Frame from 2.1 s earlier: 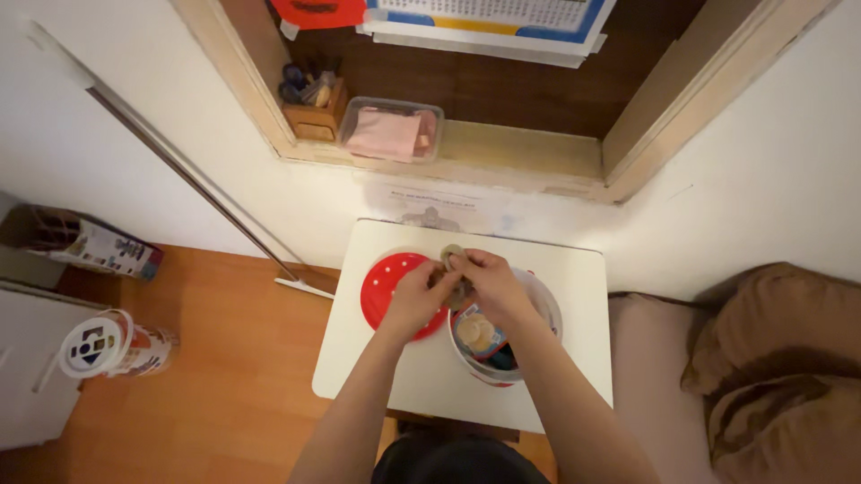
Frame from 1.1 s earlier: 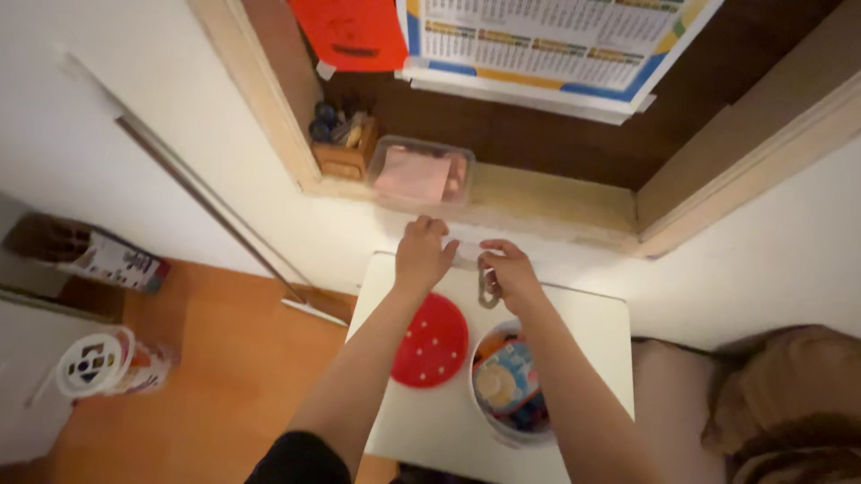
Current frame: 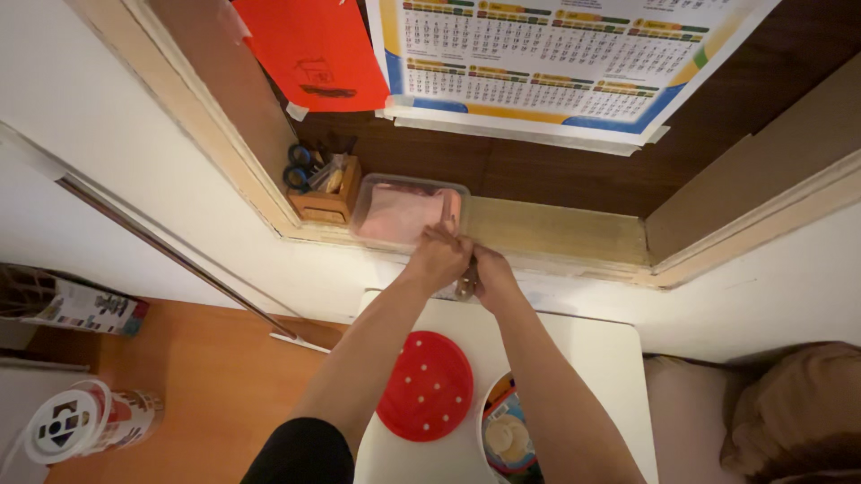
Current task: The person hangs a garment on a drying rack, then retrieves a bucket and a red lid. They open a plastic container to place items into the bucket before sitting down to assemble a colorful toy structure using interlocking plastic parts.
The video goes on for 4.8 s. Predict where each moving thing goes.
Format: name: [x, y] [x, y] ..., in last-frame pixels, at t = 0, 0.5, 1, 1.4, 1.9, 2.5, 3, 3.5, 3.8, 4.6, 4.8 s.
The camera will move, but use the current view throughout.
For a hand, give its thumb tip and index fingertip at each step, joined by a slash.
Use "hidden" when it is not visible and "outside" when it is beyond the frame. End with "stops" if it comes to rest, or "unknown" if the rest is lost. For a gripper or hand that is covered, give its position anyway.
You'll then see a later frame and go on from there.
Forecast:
clear lidded plastic container with pink contents: [410, 214] [420, 219] [432, 270] hidden hidden hidden hidden hidden hidden hidden hidden
left hand: [457, 250]/[451, 241] [459, 256]/[452, 251] [467, 270]/[462, 258] [424, 299]/[417, 278] [407, 318]/[459, 319] [459, 346]/[429, 301] [454, 348]/[418, 308] [448, 347]/[415, 310] [453, 353]/[417, 315] [455, 360]/[420, 319] [472, 376]/[432, 327]
right hand: [472, 242]/[459, 247] [469, 243]/[459, 249] [473, 240]/[463, 245] [511, 282]/[495, 287] [484, 308]/[482, 313] [458, 324]/[470, 329] [462, 321]/[465, 329] [459, 330]/[462, 332] [458, 328]/[463, 334] [465, 326]/[470, 337] [463, 324]/[475, 330]

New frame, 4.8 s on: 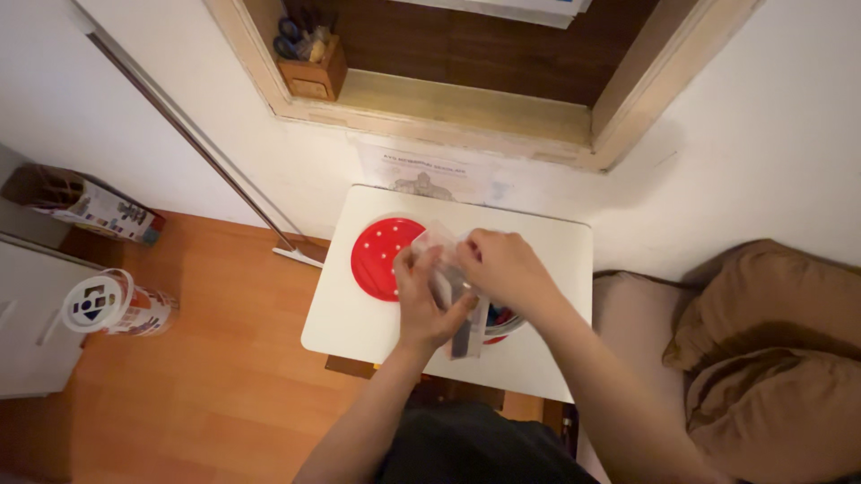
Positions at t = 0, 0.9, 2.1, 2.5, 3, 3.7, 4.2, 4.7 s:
clear lidded plastic container with pink contents: [455, 290] [465, 294] [421, 273] [422, 264] [425, 255] [426, 259] [427, 256] [430, 249]
left hand: [470, 295]/[433, 251] [492, 327]/[478, 276] [366, 236]/[403, 226] [416, 249]/[412, 252] [434, 246]/[402, 234] [431, 254]/[409, 238] [421, 244]/[443, 244] [413, 239]/[447, 237]
right hand: [462, 247]/[472, 254] [465, 232]/[475, 245] [461, 286]/[455, 269] [453, 278]/[454, 267] [466, 271]/[467, 266] [466, 266]/[463, 262] [458, 274]/[465, 264] [465, 265]/[468, 260]

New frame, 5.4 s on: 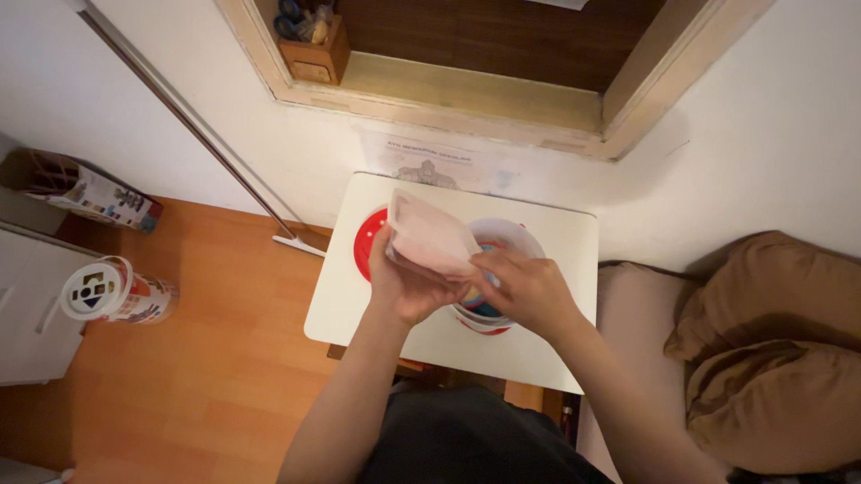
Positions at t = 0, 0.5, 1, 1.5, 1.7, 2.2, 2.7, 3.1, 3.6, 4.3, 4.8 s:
clear lidded plastic container with pink contents: [433, 239] [434, 238] [436, 247] [439, 247] [436, 247] [426, 241] [427, 233] [448, 244] [466, 274] stops
left hand: [385, 223]/[441, 219] [387, 221]/[447, 221] [396, 229]/[452, 228] [404, 228]/[460, 228] [396, 229]/[451, 226] [445, 252]/[395, 221] [458, 260]/[393, 214] [477, 289]/[410, 228] [486, 313]/[427, 240] [473, 281]/[399, 219] [468, 278]/[424, 226]
right hand: [477, 274]/[480, 259] [480, 265]/[484, 259] [486, 271]/[485, 261] [492, 272]/[487, 260] [489, 272]/[484, 259] [464, 259]/[466, 248] [470, 252]/[473, 247] [464, 239]/[471, 237] [469, 219]/[476, 224] [465, 241]/[471, 243] [463, 244]/[469, 249]

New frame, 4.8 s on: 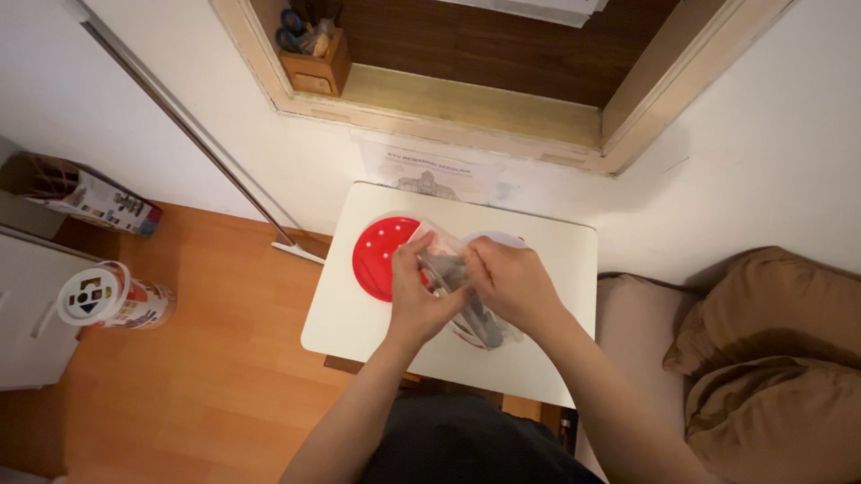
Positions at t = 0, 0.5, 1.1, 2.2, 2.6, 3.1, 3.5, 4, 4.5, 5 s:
olive elastic hair band: hidden hidden hidden hidden [482, 272] [535, 261] [478, 279] [508, 268] [487, 265] [488, 263]
clear lidded plastic container with pink contents: [463, 284] [468, 287] [477, 295] [474, 268] [481, 266] [441, 249] [450, 252] [454, 252] [443, 245] [444, 250]
left hand: [470, 288]/[427, 236] [476, 293]/[436, 234] [473, 297]/[438, 244] [455, 276]/[432, 229] [453, 277]/[417, 227] [402, 259]/[382, 214] [414, 265]/[389, 215] [425, 273]/[390, 214] [400, 267]/[373, 214] [403, 270]/[388, 210]
right hand: [467, 255]/[472, 259] [470, 247]/[478, 250] [479, 237]/[484, 243] [473, 273]/[470, 256] [478, 303]/[467, 279] [566, 277]/[561, 261] [503, 315]/[486, 287] [504, 301]/[512, 287] [493, 298]/[501, 270] [439, 324]/[466, 262]

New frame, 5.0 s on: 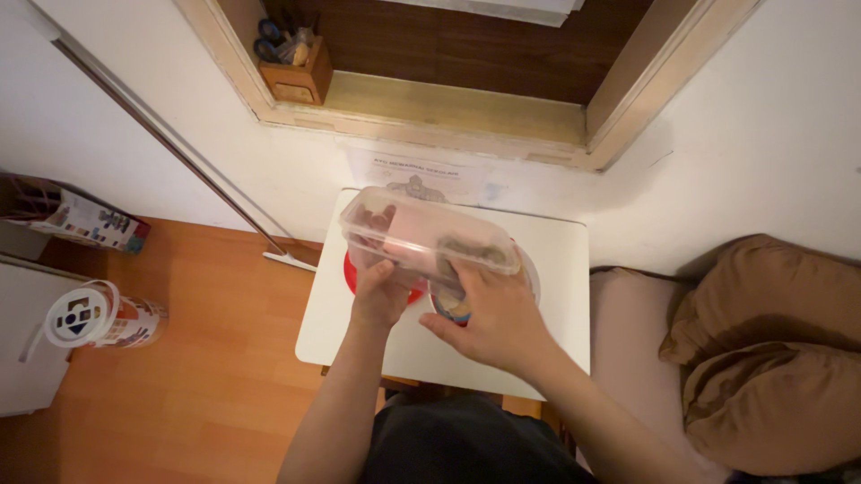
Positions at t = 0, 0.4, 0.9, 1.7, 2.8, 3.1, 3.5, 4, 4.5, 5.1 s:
olive elastic hair band: [474, 251] [444, 249] [475, 260] [468, 283] [432, 168] [453, 76] [433, 58] [403, 72] [403, 72] hidden
clear lidded plastic container with pink contents: [429, 242] [403, 238] [435, 235] [438, 269] [418, 141] [436, 54] [413, 46] [378, 68] [378, 68] hidden
left hand: [389, 265]/[370, 205] [356, 256]/[347, 205] [367, 265]/[380, 204] [401, 250]/[387, 251] [393, 231]/[377, 223] [387, 232]/[381, 225] [383, 233]/[383, 225] [402, 251]/[404, 245] [438, 299]/[438, 294] [460, 411]/[457, 402]
right hand: [429, 316]/[452, 252] [505, 267]/[504, 253] [509, 255]/[491, 225] [501, 251]/[488, 258] [476, 187]/[477, 180] [490, 120]/[507, 102] [468, 106]/[486, 82] [487, 175]/[501, 157] [517, 288]/[519, 282] [555, 325]/[552, 331]

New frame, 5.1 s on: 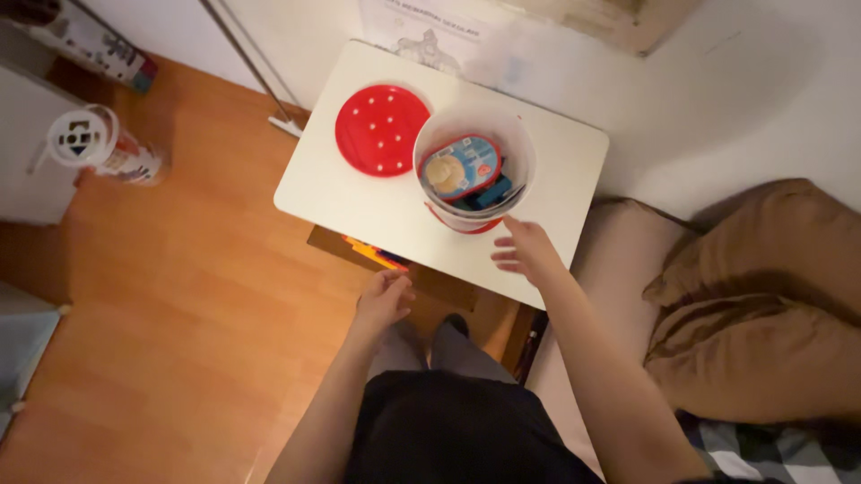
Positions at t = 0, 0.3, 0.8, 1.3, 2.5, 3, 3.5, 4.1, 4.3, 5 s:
white bucket of toys: [474, 167] [486, 172] [423, 266] [360, 361] [388, 389] [334, 382] [320, 355] [314, 337] [309, 336] [298, 353]
low brown wooden table: [410, 276] [410, 276] [410, 276] [410, 276] [410, 276] [410, 276] [410, 276] [361, 233] [359, 233] [348, 267]
left hand: [402, 281]/[402, 276] [398, 305]/[399, 297] [362, 357]/[364, 344] [350, 392]/[345, 379] [389, 411]/[359, 399] [345, 386]/[328, 377] [341, 369]/[316, 365] [329, 352]/[320, 348] [328, 350]/[316, 345] [330, 368]/[306, 367]
right hand: [505, 219]/[504, 229] [499, 215]/[488, 220] [467, 303]/[458, 295] [420, 365]/[413, 355] [418, 349]/[413, 337] [405, 292]/[402, 292] [413, 249]/[413, 250] [379, 223]/[374, 228] [381, 221]/[377, 217] [375, 268]/[368, 266]

